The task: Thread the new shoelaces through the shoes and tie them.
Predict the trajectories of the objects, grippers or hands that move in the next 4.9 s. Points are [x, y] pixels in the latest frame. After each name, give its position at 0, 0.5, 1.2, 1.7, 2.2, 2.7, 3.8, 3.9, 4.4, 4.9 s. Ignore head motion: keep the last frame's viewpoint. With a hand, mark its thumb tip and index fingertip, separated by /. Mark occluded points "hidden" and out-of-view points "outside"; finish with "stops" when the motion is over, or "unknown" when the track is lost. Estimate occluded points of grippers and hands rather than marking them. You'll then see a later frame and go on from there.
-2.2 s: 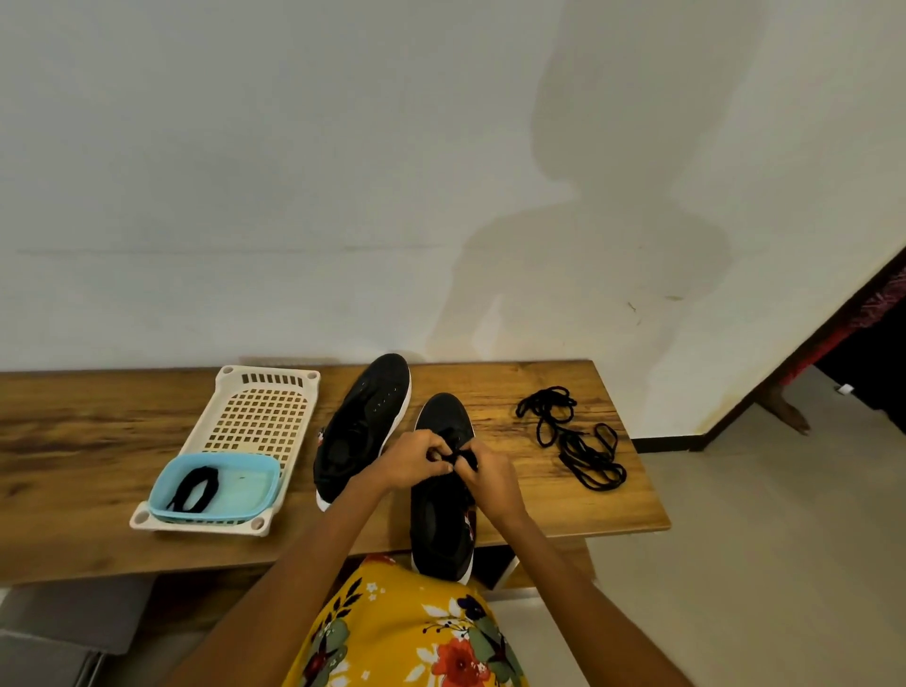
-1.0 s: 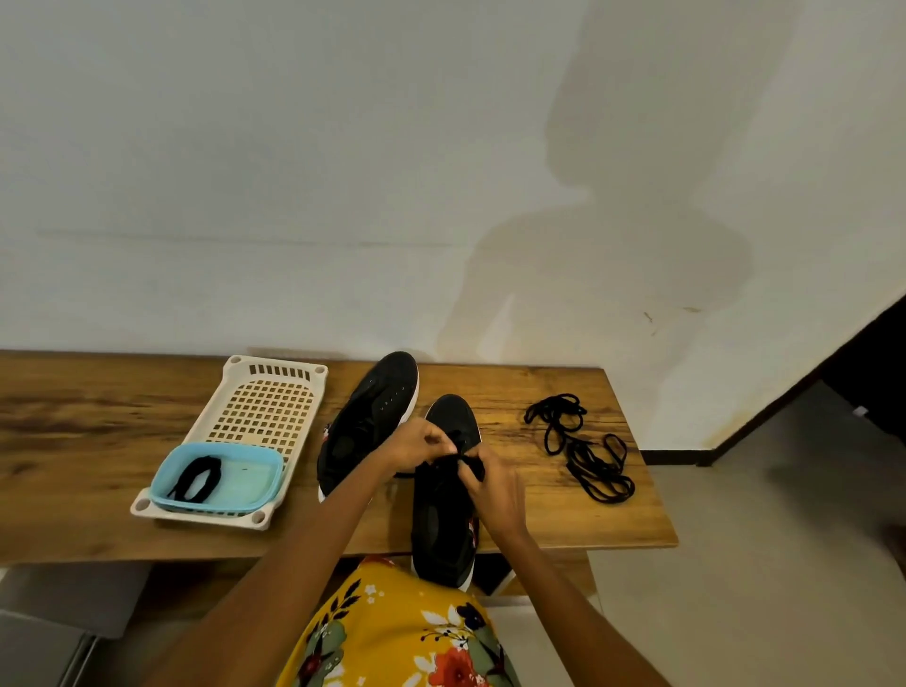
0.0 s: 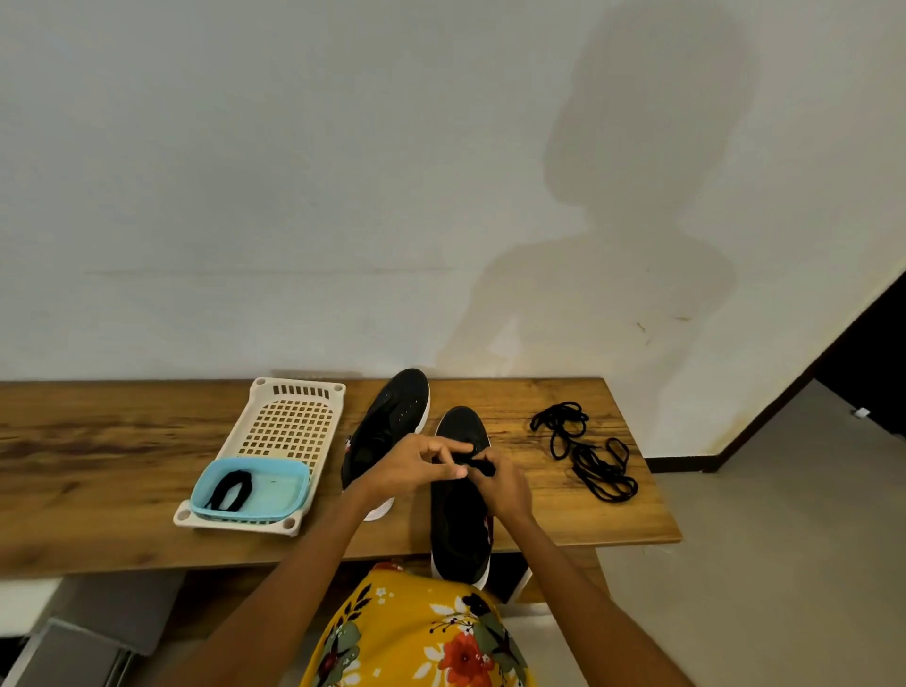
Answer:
left hand: [463, 474]/[460, 479] [468, 469]/[476, 457] [470, 463]/[466, 462] [466, 447]/[466, 451] [448, 445]/[456, 454] [464, 439]/[461, 441] [468, 466]/[463, 467] [465, 467]/[457, 466] [459, 475]/[457, 470] [459, 477]/[457, 474]
right hand: [465, 464]/[468, 466] [468, 467]/[464, 467] [469, 471]/[470, 469] [470, 464]/[478, 458] [471, 472]/[470, 465] [469, 474]/[461, 461] [472, 477]/[469, 482] [467, 483]/[467, 483] [479, 477]/[474, 484] [489, 489]/[490, 507]

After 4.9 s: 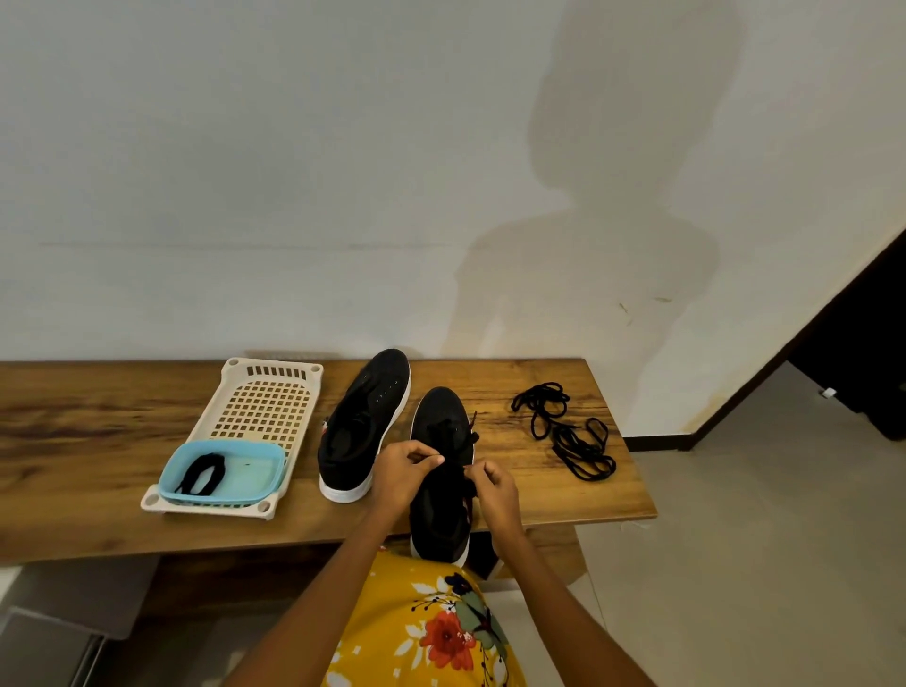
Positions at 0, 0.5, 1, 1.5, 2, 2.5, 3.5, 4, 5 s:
left hand: [439, 458]/[437, 455] [451, 465]/[439, 459] [440, 467]/[431, 450] [445, 450]/[451, 441] [446, 451]/[448, 443] [438, 460]/[442, 451] [444, 454]/[442, 446] [428, 443]/[428, 448] [426, 447]/[422, 456]
right hand: [469, 470]/[470, 487] [458, 465]/[454, 475] [458, 465]/[458, 471] [456, 472]/[457, 464] [455, 483]/[457, 483] [460, 466]/[458, 463] [458, 461]/[454, 462] [471, 452]/[467, 466] [464, 457]/[462, 471]

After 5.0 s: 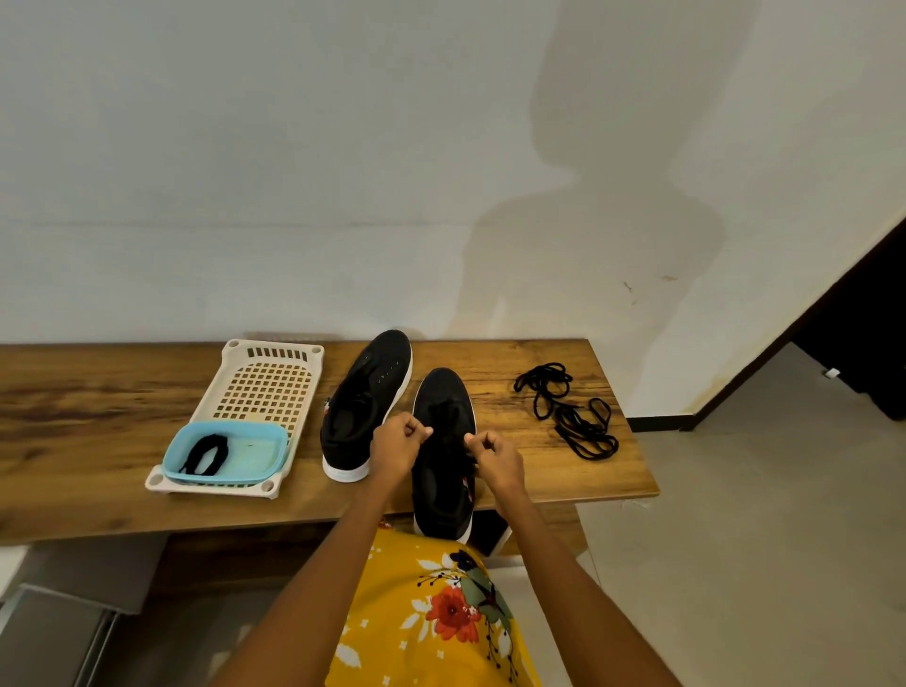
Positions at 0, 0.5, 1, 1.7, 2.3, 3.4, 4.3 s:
black sneaker with white sole: [443, 456] [443, 456] [443, 456] [443, 456] [443, 456] [443, 459] [460, 405]
black shoelace: [449, 433] [448, 435] [452, 427] [454, 429] [448, 431] [468, 379] [468, 379]
left hand: [428, 427]/[425, 436] [431, 438]/[431, 436] [431, 436]/[449, 417] [442, 431]/[430, 425] [424, 428]/[428, 427] [431, 451]/[420, 441] [446, 413]/[437, 397]
right hand: [466, 437]/[464, 451] [462, 440]/[461, 456] [463, 430]/[463, 446] [459, 449]/[455, 453] [461, 444]/[461, 455] [465, 451]/[474, 449] [479, 415]/[488, 407]

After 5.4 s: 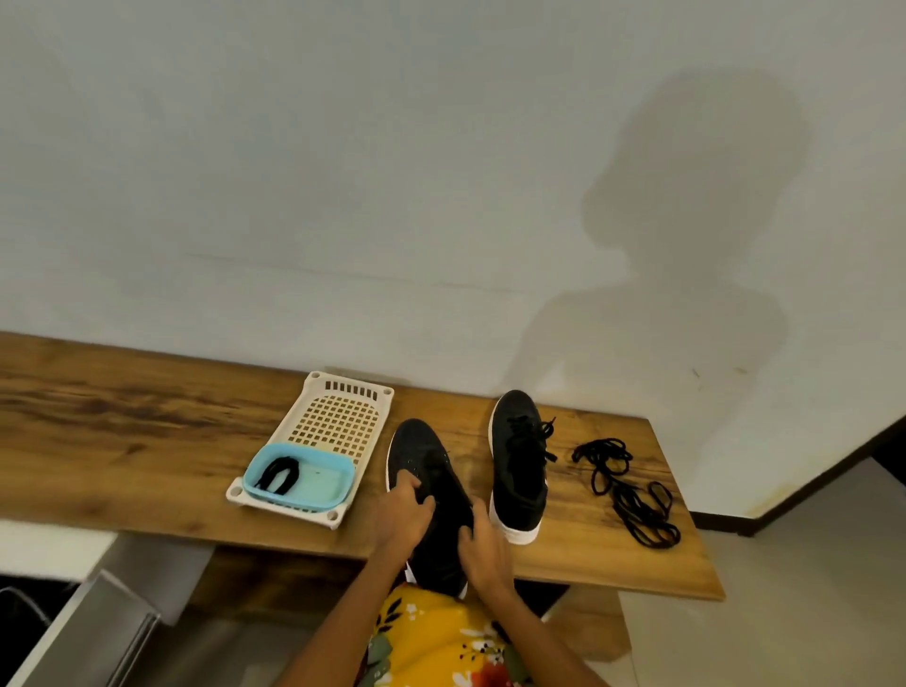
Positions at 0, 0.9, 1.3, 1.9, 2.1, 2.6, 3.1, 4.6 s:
black shoelace: [278, 475] [278, 475] [299, 468] [453, 394] [544, 366] [639, 414] [617, 417] [569, 419]
left hand: [428, 494]/[416, 482] [332, 470]/[334, 455] [290, 461]/[289, 469] [463, 402]/[466, 385] [470, 372]/[491, 360] [654, 322]/[654, 336] [597, 383]/[591, 368] [507, 393]/[514, 397]
right hand: [466, 525]/[466, 497] [378, 464]/[371, 454] [328, 455]/[318, 449] [470, 397]/[464, 388] [611, 369]/[603, 365] [698, 360]/[680, 333] [669, 372]/[645, 374] [587, 428]/[570, 434]

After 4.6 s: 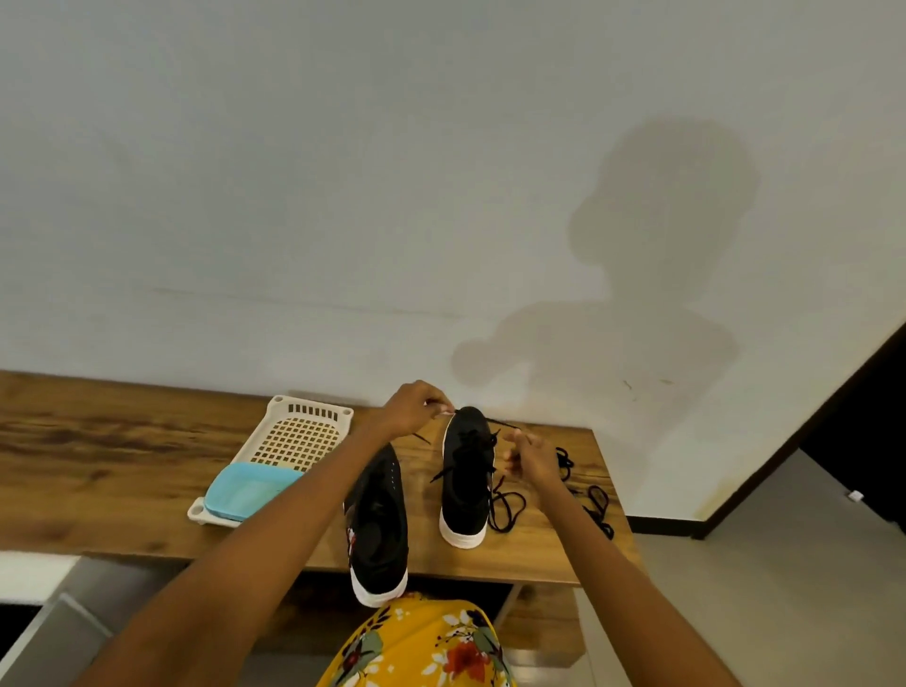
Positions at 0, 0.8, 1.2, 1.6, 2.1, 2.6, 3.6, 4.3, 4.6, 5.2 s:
black shoelace: [498, 428] [443, 445] [427, 470] [422, 485] [401, 475] [406, 473] [406, 456] [413, 412] [423, 455] [411, 503]
left hand: [442, 406]/[450, 410] [430, 427]/[441, 424] [428, 451]/[422, 449] [377, 473]/[386, 471] [377, 487]/[389, 470] [393, 475]/[400, 470] [380, 435]/[392, 434] [408, 387]/[414, 395] [436, 448]/[428, 462] [388, 474]/[374, 479]
right hand: [516, 435]/[502, 441] [433, 442]/[436, 420] [417, 459]/[418, 456] [420, 466]/[414, 468] [401, 474]/[404, 469] [409, 469]/[415, 464] [384, 423]/[388, 433] [451, 344]/[438, 348] [453, 382]/[440, 380] [394, 457]/[391, 457]

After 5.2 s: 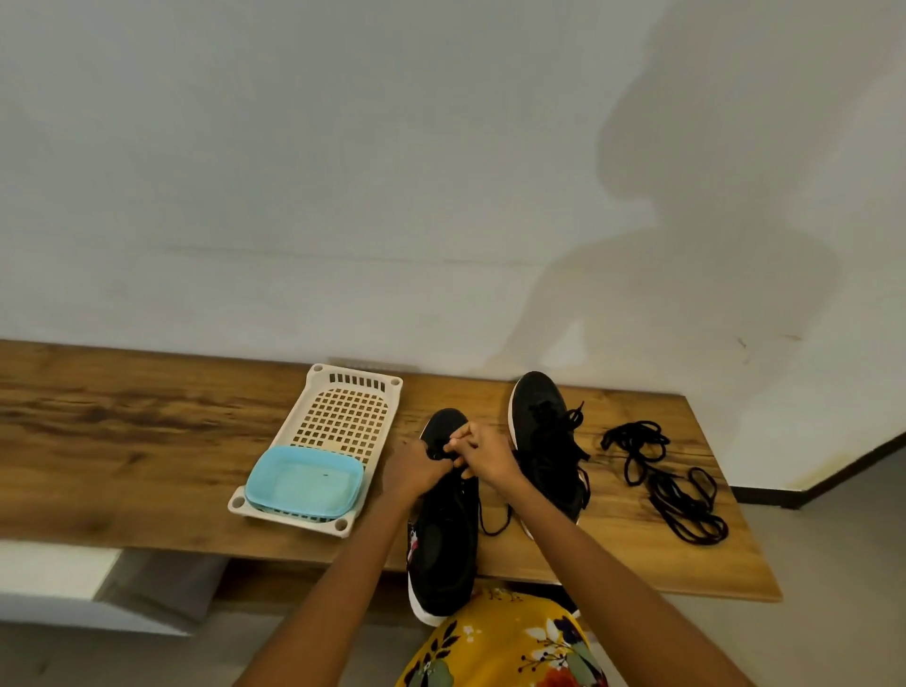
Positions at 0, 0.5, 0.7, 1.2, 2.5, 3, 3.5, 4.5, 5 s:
black shoelace: [483, 500] [492, 465] [493, 464] [492, 467] [428, 335] [453, 416] [464, 442] [499, 329] [479, 326]
left hand: [450, 460]/[434, 465] [405, 454]/[413, 468] [409, 451]/[422, 458] [427, 449]/[426, 451] [385, 343]/[402, 345] [456, 385]/[461, 385] [451, 432]/[456, 428] [485, 250]/[495, 261] [524, 63]/[567, 48]
right hand: [457, 440]/[453, 440] [429, 446]/[426, 451] [429, 444]/[428, 448] [445, 456]/[433, 463] [500, 263]/[490, 269] [455, 391]/[460, 389] [476, 440]/[472, 430] [549, 225]/[526, 243] [620, 50]/[585, 10]

